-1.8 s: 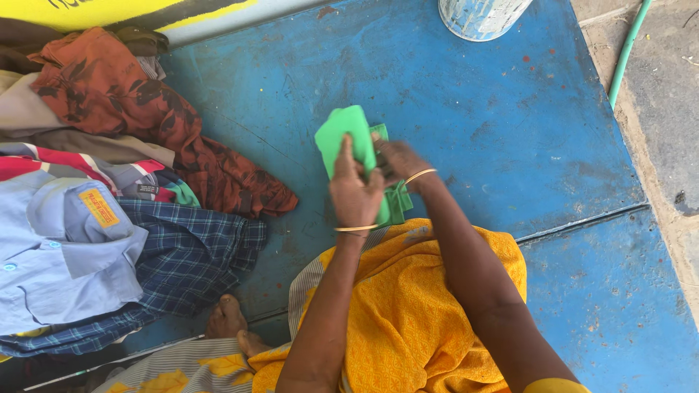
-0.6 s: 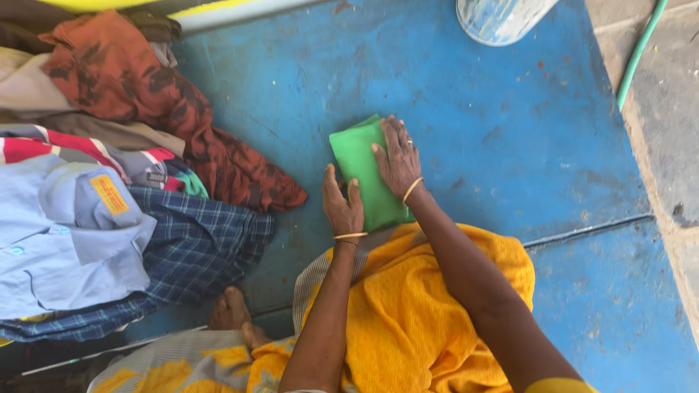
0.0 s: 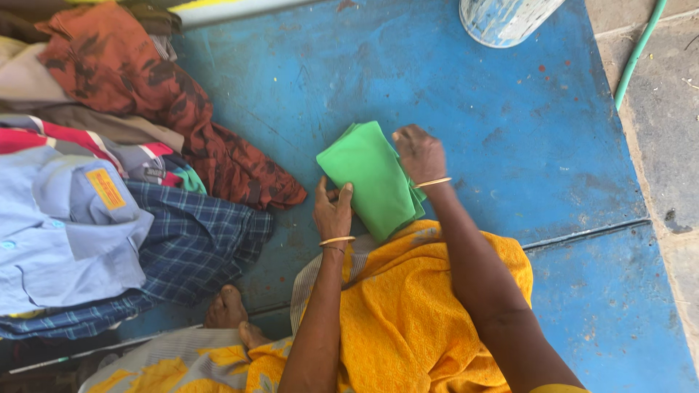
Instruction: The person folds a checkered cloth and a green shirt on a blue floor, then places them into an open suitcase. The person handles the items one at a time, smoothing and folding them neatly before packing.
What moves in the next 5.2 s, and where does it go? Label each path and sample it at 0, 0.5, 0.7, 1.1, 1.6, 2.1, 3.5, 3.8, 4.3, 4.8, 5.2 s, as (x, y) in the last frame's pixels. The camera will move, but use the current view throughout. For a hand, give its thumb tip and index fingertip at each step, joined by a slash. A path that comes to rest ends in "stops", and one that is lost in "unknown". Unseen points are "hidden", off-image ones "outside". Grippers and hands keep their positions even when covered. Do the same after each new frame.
green folded shirt: (370, 180) (367, 177) (364, 175) (367, 171) (368, 172) (371, 176) (375, 171) (373, 166) (369, 119) (360, 174) (355, 174)
left hand: (349, 186)/(324, 176) (348, 186)/(330, 174) (348, 188)/(330, 176) (355, 182)/(336, 160) (375, 178)/(360, 152) (366, 166)/(355, 140) (364, 202)/(362, 160) (373, 188)/(387, 159) (347, 141)/(349, 127) (344, 179)/(345, 170) (346, 178)/(346, 170)
right hand: (392, 139)/(399, 138) (382, 166)/(394, 159) (379, 159)/(389, 152) (379, 142)/(383, 140) (379, 139)/(383, 125) (376, 163)/(382, 139) (424, 129)/(437, 119) (435, 116)/(443, 106) (456, 99)/(454, 90) (386, 141)/(395, 113) (373, 150)/(377, 129)

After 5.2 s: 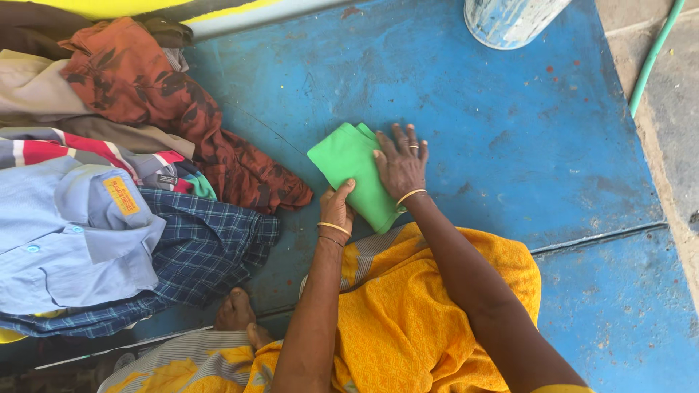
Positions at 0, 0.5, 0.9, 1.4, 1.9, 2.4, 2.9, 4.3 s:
green folded shirt: (360, 175) (363, 174) (345, 180) outside outside outside outside outside
left hand: (351, 179)/(351, 171) (352, 167)/(351, 166) (333, 172)/(330, 168) outside outside outside outside outside
right hand: (377, 151)/(382, 130) (357, 164)/(354, 143) (395, 145)/(406, 124) (347, 198)/(352, 171) outside outside outside outside

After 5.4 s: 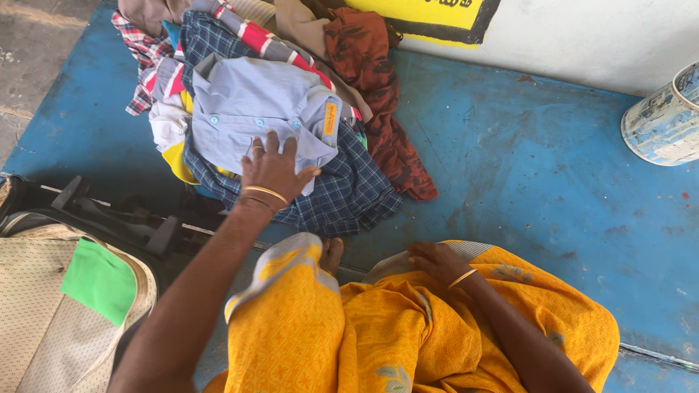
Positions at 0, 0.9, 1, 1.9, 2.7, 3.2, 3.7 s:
light blue button-up shirt: (265, 118) (508, 118) (531, 119) (452, 186) (479, 164) (494, 159) (542, 66)
left hand: (316, 177)/(292, 141) (439, 128)/(454, 115) (435, 128)/(449, 106) (386, 211)/(387, 193) (362, 168)/(356, 181) (355, 151)/(353, 146) outside
right hand: (412, 261)/(408, 250) (439, 215)/(429, 210) (462, 209)/(451, 202) (412, 241)/(416, 208) (598, 137)/(596, 143) (692, 36)/(686, 47) outside

